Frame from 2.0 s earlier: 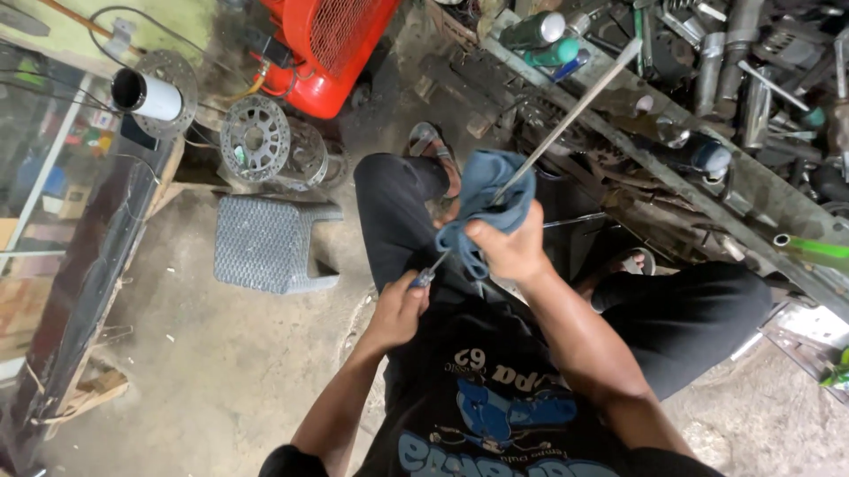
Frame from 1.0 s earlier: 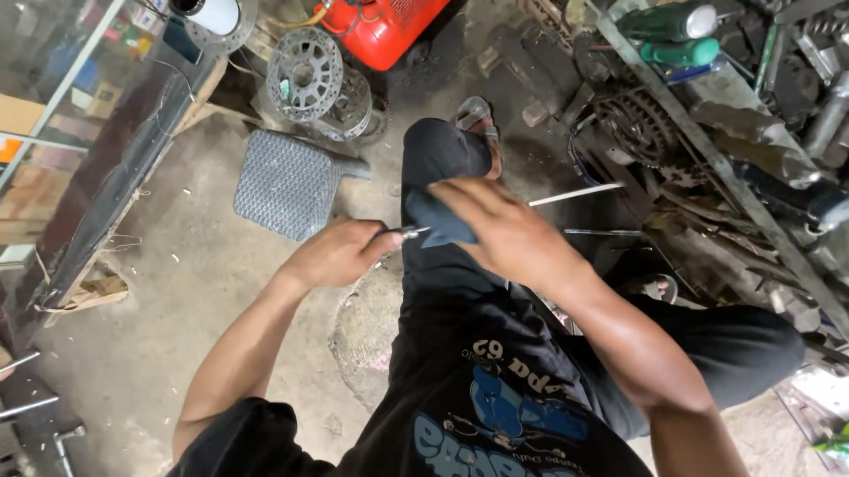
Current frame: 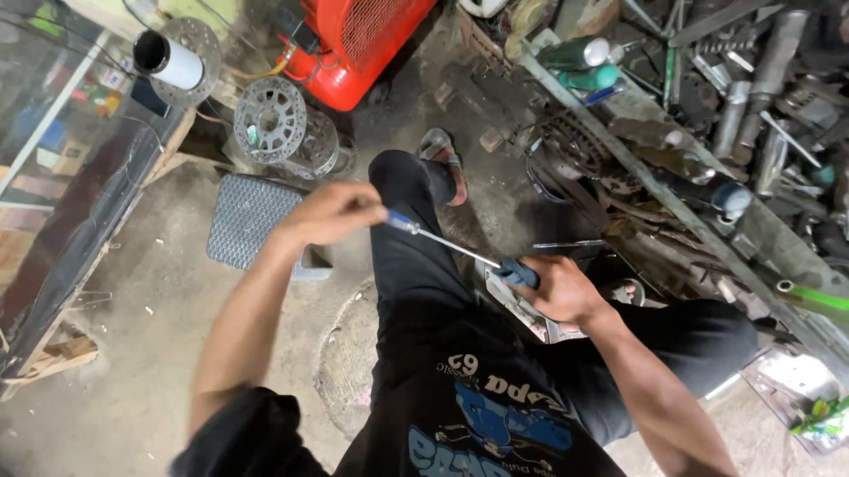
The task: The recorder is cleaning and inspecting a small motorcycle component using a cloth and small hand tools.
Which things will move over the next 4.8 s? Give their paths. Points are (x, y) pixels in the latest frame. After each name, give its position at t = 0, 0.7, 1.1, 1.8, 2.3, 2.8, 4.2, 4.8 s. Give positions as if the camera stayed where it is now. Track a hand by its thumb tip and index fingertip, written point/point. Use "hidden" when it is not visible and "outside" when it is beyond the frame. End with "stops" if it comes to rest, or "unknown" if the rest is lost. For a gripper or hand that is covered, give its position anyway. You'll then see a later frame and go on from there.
blue-grey cloth rag: (517, 274) (497, 272) (454, 332) (507, 206) (476, 223) (598, 265) hidden hidden
long blue-handled screwdriver: (399, 221) (344, 117) (398, 108) (460, 169) (451, 234) (505, 176) (791, 229) outside
left hand: (380, 216)/(375, 213) (384, 153)/(404, 173) (395, 155)/(403, 179) (418, 197)/(420, 197) (426, 220)/(417, 224) (520, 193)/(526, 190) outside outside
right hand: (515, 288)/(516, 269) (492, 282)/(503, 266) (571, 399)/(531, 310) (552, 224)/(551, 198) (506, 241)/(477, 202) (585, 275)/(605, 267) (683, 247)/(684, 231) (635, 244)/(654, 215)

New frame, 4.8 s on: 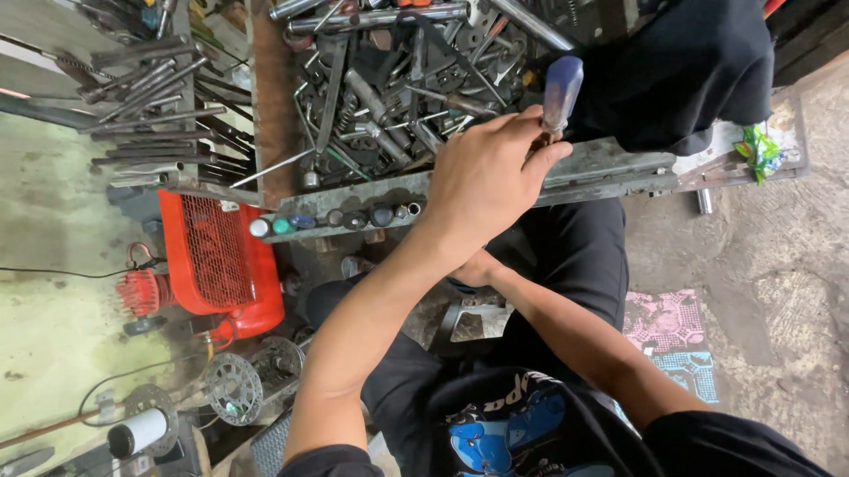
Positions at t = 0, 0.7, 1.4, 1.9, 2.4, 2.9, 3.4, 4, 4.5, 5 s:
blue-grey cloth rag: hidden hidden (445, 269) (444, 283) (438, 286) (437, 289) (419, 291) (407, 295) (407, 293) (422, 268)
long blue-handled screwdriver: (561, 93) (533, 165) (514, 216) stops
left hand: (568, 147)/(551, 128) (568, 148)/(555, 115) (443, 297)/(431, 282) (445, 312)/(432, 303) (492, 359)/(502, 347) (476, 374)/(492, 370) (491, 366)/(496, 362) (463, 372)/(469, 372) (471, 373)/(482, 359) (447, 319)/(446, 303)
right hand: (431, 270)/(418, 244) (449, 250)/(435, 236) (456, 270)/(435, 249) (448, 292)/(446, 259) (438, 292)/(439, 264) (436, 292)/(446, 263) (417, 301)/(420, 285) (418, 295)/(418, 278) (414, 294)/(418, 271) (420, 286)/(432, 270)

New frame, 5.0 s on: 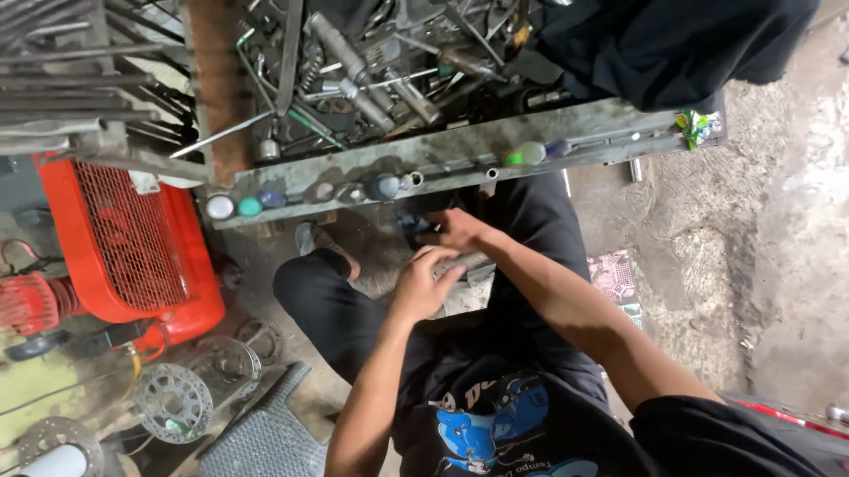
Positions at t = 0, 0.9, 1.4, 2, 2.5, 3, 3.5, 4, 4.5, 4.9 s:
blue-grey cloth rag: (417, 223) (424, 232) (428, 237) (420, 241) (417, 247) (397, 262) (403, 264) (420, 281) (410, 275) (411, 277)
short screwdriver with clear brownish handle: (467, 61) (467, 61) (445, 32) outside (348, 282) (393, 279) (403, 273) (389, 271) stops
left hand: (464, 269)/(457, 253) (601, 205)/(589, 167) (451, 32)/(460, 29) (404, 29)/outside (363, 306)/(344, 275) (388, 296)/(373, 281) (392, 295)/(385, 277) (389, 291)/(368, 281) (390, 280)/(387, 271) (389, 281)/(386, 273)
right hand: (418, 242)/(426, 225) (415, 249)/(410, 235) (415, 236)/(412, 226) (411, 234)/(416, 213) (412, 221)/(410, 227) (408, 236)/(401, 249) (403, 245)/(401, 249) (414, 261)/(403, 267) (399, 259)/(403, 265) (397, 262)/(404, 267)

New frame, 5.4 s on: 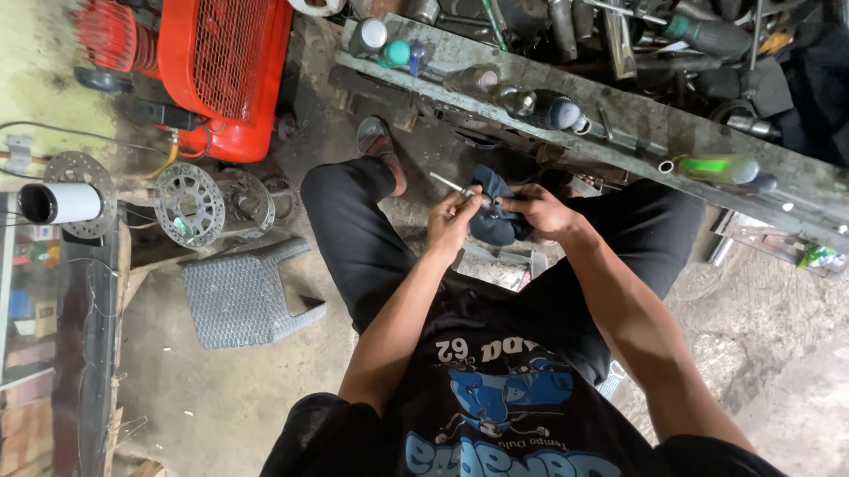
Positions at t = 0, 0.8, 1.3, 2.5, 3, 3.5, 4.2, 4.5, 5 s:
blue-grey cloth rag: (496, 208) (492, 204) (496, 205) (489, 214) (492, 211) (489, 220) (492, 201) (492, 204) (493, 185)
short screwdriver with clear brownish handle: (475, 197) (468, 192) (458, 190) (475, 191) (476, 193) (473, 203) (459, 195) (463, 194) (456, 190)
left hand: (476, 199)/(478, 190) (466, 187)/(467, 186) (453, 180)/(448, 197) (460, 186)/(463, 171) (460, 188)/(465, 172) (468, 203)/(474, 187) (462, 185)/(452, 195) (473, 189)/(457, 194) (465, 191)/(465, 191)
right hand: (499, 201)/(490, 202) (491, 209)/(486, 200) (493, 213)/(495, 202) (507, 187)/(488, 191) (512, 216)/(500, 193) (496, 205)/(493, 197) (497, 201)/(489, 191) (484, 214)/(484, 201) (499, 191)/(496, 181)

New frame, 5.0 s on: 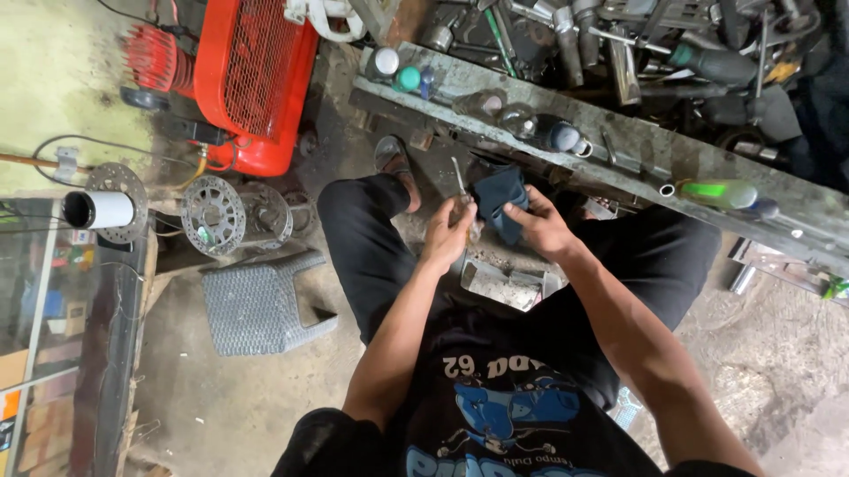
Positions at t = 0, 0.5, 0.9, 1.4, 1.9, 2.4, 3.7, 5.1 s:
blue-grey cloth rag: (501, 201) (497, 201) (502, 199) (501, 200) (510, 202) (512, 206) (515, 195) (503, 248)
short screwdriver with clear brownish handle: (466, 205) (497, 218) (492, 214) (494, 231) (501, 235) (507, 246) (430, 226) (461, 213)
left hand: (474, 207)/(475, 206) (496, 239)/(485, 230) (482, 228)/(482, 231) (500, 240)/(493, 231) (497, 229)/(508, 249) (507, 232)/(513, 255) (420, 231)/(404, 245) (464, 217)/(466, 203)
right hand: (508, 207)/(505, 197) (514, 204)/(504, 191) (524, 213)/(505, 194) (512, 203)/(500, 202) (525, 189)/(507, 194) (520, 191)/(508, 195) (530, 202)/(524, 214) (504, 224)/(489, 235)

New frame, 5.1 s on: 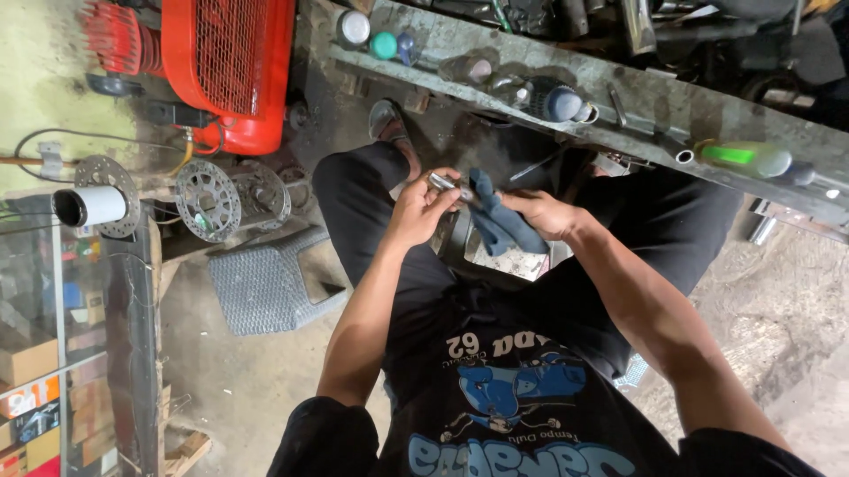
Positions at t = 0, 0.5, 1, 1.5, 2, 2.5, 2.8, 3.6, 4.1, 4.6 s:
blue-grey cloth rag: (500, 220) (496, 222) (495, 218) (477, 203) (497, 193) (478, 206) (473, 205) (475, 197) (489, 209) (495, 199)
short screwdriver with clear brownish handle: (452, 187) (443, 187) (445, 181) (435, 180) (357, 174) (439, 177) (415, 172) (439, 171) (442, 170) (447, 168)
left hand: (456, 192)/(458, 175) (458, 186)/(446, 189) (466, 203)/(468, 195) (458, 193)/(458, 190) (385, 184)/(384, 180) (462, 199)/(460, 197) (440, 189)/(439, 181) (456, 188)/(453, 182) (461, 192)/(462, 185) (474, 189)/(468, 183)
right hand: (499, 194)/(486, 206) (488, 218)/(496, 213) (486, 208)/(479, 211) (476, 209)/(472, 201) (492, 200)/(487, 195) (478, 211)/(474, 209) (475, 218)/(479, 210) (475, 213)/(486, 193) (488, 191)/(482, 198) (487, 197)/(486, 205)

